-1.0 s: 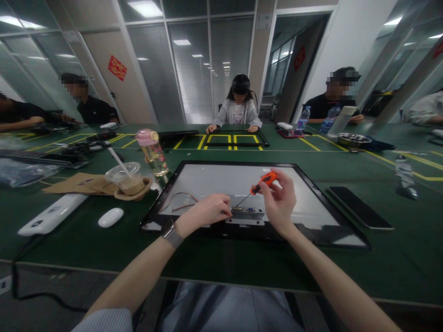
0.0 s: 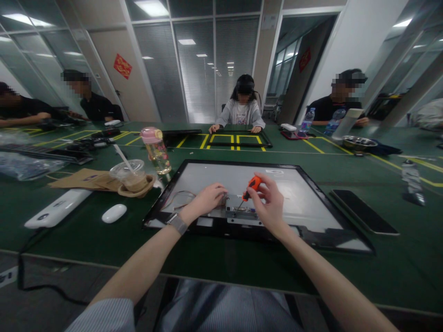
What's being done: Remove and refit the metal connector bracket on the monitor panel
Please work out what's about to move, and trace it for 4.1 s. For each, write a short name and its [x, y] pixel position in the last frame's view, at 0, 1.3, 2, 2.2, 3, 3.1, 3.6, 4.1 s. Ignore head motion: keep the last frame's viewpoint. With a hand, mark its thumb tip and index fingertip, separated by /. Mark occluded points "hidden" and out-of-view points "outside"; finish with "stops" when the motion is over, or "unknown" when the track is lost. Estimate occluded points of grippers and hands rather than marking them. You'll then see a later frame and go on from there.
right hand: [250, 190]/[253, 175] [252, 181]/[246, 183] [253, 181]/[245, 181] [251, 184]/[247, 182] [252, 182]/[241, 178] [251, 183]/[241, 178] [244, 188]/[239, 178] [245, 188]/[242, 179]

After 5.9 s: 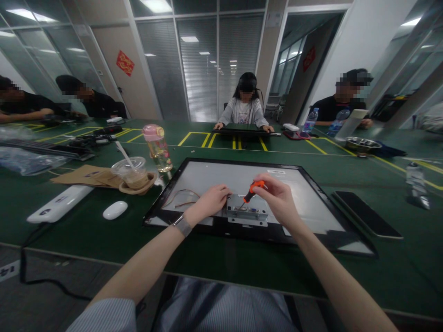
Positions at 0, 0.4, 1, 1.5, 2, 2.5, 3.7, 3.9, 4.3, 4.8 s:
right hand: [254, 189]/[252, 182] [262, 182]/[253, 178] [257, 190]/[253, 189] [256, 190]/[248, 183] [256, 187]/[250, 174] [251, 192]/[247, 182] [260, 186]/[249, 183] stops

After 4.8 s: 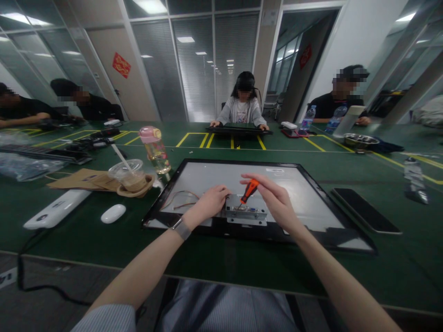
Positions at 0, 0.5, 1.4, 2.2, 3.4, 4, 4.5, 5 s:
orange and black screwdriver: [247, 193] [248, 193] [274, 185] [268, 189] [270, 187] [270, 187] [265, 190] [269, 188]
right hand: [257, 186]/[246, 178] [258, 187]/[246, 178] [270, 179]/[278, 168] [264, 183]/[268, 174] [277, 169]/[273, 173] [279, 168]/[272, 176] [272, 178]/[261, 179] [271, 181]/[263, 174]

